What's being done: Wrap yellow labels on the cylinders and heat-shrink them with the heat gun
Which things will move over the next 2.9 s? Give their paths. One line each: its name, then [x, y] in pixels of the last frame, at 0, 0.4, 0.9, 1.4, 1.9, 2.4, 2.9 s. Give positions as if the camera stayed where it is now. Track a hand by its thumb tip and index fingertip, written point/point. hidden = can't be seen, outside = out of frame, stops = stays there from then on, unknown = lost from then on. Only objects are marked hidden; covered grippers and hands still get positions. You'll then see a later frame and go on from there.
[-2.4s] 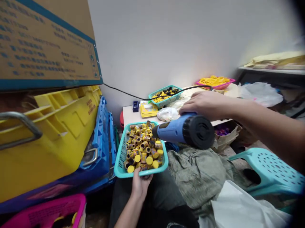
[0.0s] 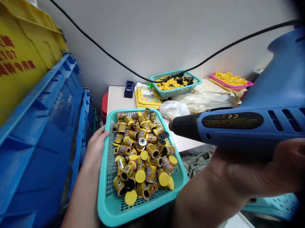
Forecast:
blue heat gun: [260, 125] [267, 128] [265, 127] [264, 127] [262, 127] stops
teal basket of yellow-labeled cylinders: [141, 160] [143, 162] [145, 163] [145, 164] [147, 164] [151, 164] [152, 163]
left hand: [110, 131]/[108, 124] [112, 134]/[109, 127] [115, 136]/[111, 128] [119, 140]/[112, 128] [120, 141]/[112, 128] stops
right hand: [289, 140]/outside [290, 137]/[299, 102] [282, 137]/outside outside [284, 138]/outside [288, 131]/outside [299, 134]/outside

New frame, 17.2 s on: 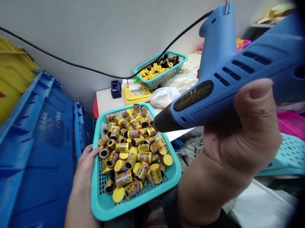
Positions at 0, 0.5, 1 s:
blue heat gun: [224, 89] [220, 89] [217, 90]
teal basket of yellow-labeled cylinders: [133, 154] [123, 148] [140, 139]
left hand: [104, 146]/[99, 144] [95, 149]/[89, 149] [154, 168]/[150, 161]

